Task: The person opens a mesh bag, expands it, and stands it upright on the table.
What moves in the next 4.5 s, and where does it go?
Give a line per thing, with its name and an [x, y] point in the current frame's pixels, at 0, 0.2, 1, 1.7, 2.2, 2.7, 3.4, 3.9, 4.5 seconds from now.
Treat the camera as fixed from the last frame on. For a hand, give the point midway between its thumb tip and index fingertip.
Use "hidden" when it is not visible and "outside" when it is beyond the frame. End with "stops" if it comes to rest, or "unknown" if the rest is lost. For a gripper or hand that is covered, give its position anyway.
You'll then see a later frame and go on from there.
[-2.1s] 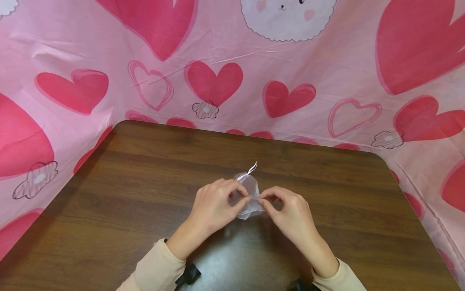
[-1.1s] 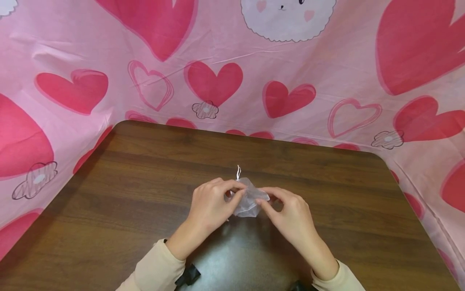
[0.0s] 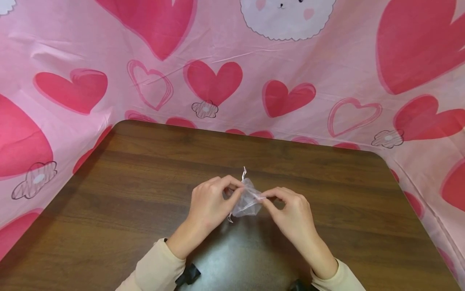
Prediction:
left hand: [242, 190] [243, 191] [244, 190] [254, 197] [251, 198] stops

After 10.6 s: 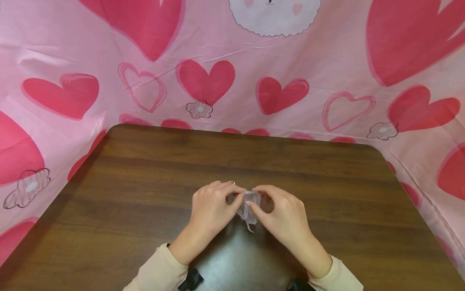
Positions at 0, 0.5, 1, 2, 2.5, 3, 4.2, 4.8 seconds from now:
small white mesh drawstring bag: [249, 206] [246, 196] [247, 192] [243, 194] [245, 195] [246, 201] [241, 182] [245, 183]
left hand: [244, 194] [235, 189] [236, 193] [233, 188] [240, 192] [237, 192] [226, 173] [229, 177]
right hand: [252, 200] [260, 199] [261, 200] [252, 201] [259, 194] [252, 199] [257, 193] [259, 194]

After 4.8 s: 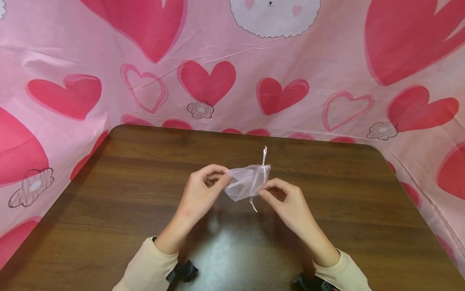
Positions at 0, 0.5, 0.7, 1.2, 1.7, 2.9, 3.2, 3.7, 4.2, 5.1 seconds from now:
small white mesh drawstring bag: [246, 182] [251, 177] [253, 176] [252, 190] [248, 199] [247, 199] [245, 198] [244, 195] [244, 195] [245, 189]
left hand: [231, 176] [227, 173] [225, 173] [225, 175] [239, 182] [242, 192] [237, 191] [235, 189] [237, 184] [236, 186]
right hand: [260, 193] [271, 180] [273, 180] [269, 188] [261, 195] [253, 192] [253, 194] [254, 190] [252, 190] [256, 187]

